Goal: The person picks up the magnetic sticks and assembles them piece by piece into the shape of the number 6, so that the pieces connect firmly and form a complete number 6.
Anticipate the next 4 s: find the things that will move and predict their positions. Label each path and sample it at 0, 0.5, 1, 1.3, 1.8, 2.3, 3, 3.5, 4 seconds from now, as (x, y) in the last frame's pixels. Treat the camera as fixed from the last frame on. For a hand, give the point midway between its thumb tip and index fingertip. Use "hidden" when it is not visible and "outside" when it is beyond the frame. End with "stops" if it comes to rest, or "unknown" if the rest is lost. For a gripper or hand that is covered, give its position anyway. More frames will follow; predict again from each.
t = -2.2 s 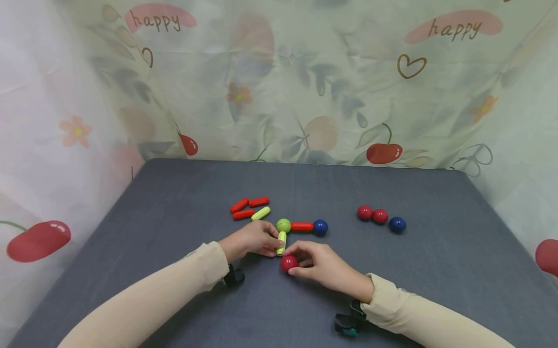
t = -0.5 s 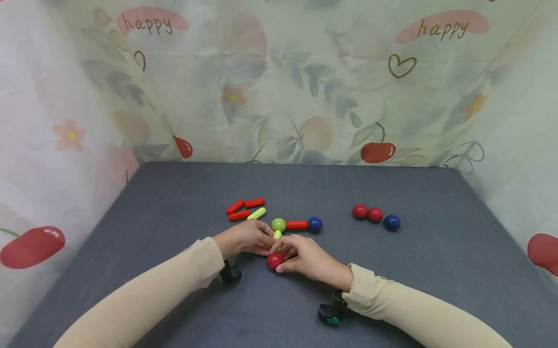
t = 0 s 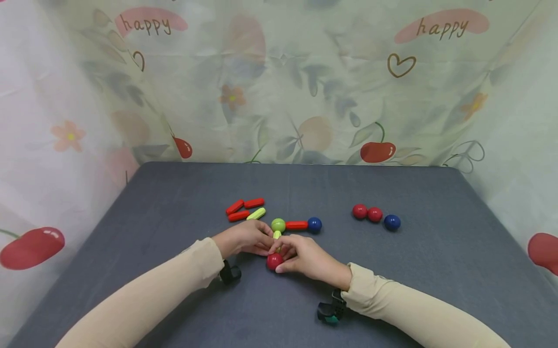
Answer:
yellow-green magnetic stick: (256, 214) (256, 214) (256, 214) (256, 214) (256, 214) (257, 215) (260, 214) (259, 220) (254, 239)
left hand: (275, 238) (275, 238) (255, 210) (249, 206) (255, 213) (259, 214) (260, 216) (262, 218) (258, 235)

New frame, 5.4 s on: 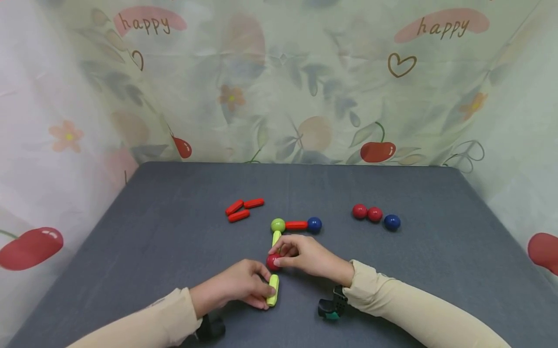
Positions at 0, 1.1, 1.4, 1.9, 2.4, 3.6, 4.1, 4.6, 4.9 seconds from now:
blue magnetic ball: (392, 222) (392, 222) (392, 222) (392, 222) (392, 222) (391, 223) (391, 222) (393, 215) (385, 213)
right hand: (273, 256) (273, 256) (273, 256) (278, 250) (326, 215) (381, 216) (380, 218) (380, 210) (374, 208)

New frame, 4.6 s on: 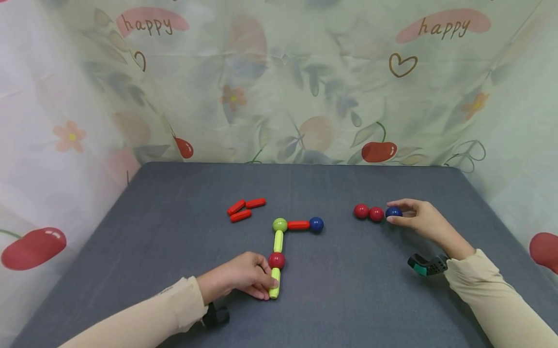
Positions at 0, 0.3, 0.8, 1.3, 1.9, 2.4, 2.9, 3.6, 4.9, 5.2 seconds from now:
blue magnetic ball: (394, 215) (386, 213) (356, 225) (324, 249) (290, 287) (279, 306) (274, 307) stops
left hand: (276, 277) (276, 277) (276, 276) (277, 277) (276, 276) (276, 275) (276, 274) (276, 274) (241, 215) (241, 215)
right hand: (382, 210) (375, 208) (348, 223) (317, 246) (285, 285) (276, 302) stops

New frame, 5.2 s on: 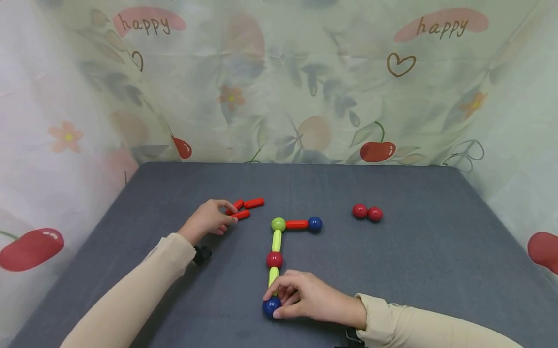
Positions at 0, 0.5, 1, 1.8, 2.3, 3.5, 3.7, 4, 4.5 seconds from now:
red magnetic stick: (240, 216) (241, 217) (243, 219) (303, 241) (316, 254) (315, 259) stops
left hand: (240, 215) (241, 218) (242, 219) (298, 241) (309, 253) (308, 257) (308, 257) (308, 255) (292, 233)

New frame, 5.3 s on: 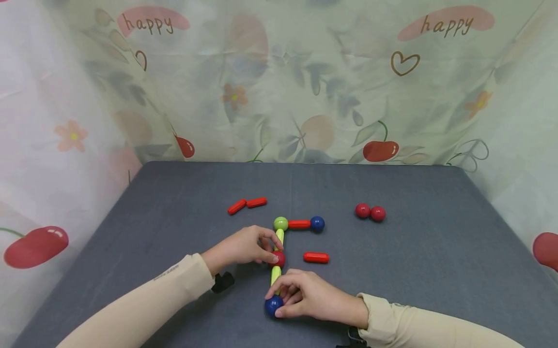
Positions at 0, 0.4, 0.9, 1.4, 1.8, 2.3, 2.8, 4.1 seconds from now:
red magnetic stick: (316, 257) (316, 257) (316, 257) (316, 257) (316, 257) (315, 258) (305, 261) (298, 260)
right hand: (273, 300) (273, 300) (278, 291) (308, 246) (312, 252) (312, 256) (300, 258) (302, 258)

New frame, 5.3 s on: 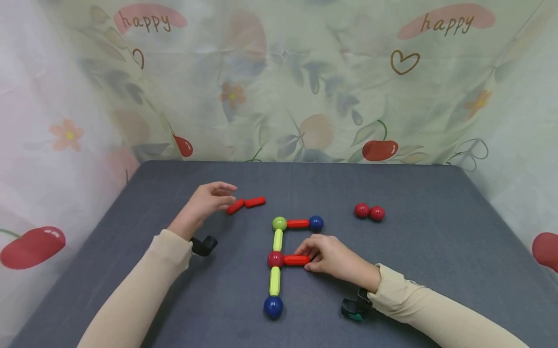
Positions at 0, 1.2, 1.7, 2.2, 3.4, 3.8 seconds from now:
red magnetic stick: (235, 207) (234, 209) (250, 200) (292, 244) (314, 297) (315, 298)
left hand: (238, 194) (234, 208) (249, 202) (290, 242) (310, 292) (310, 292)

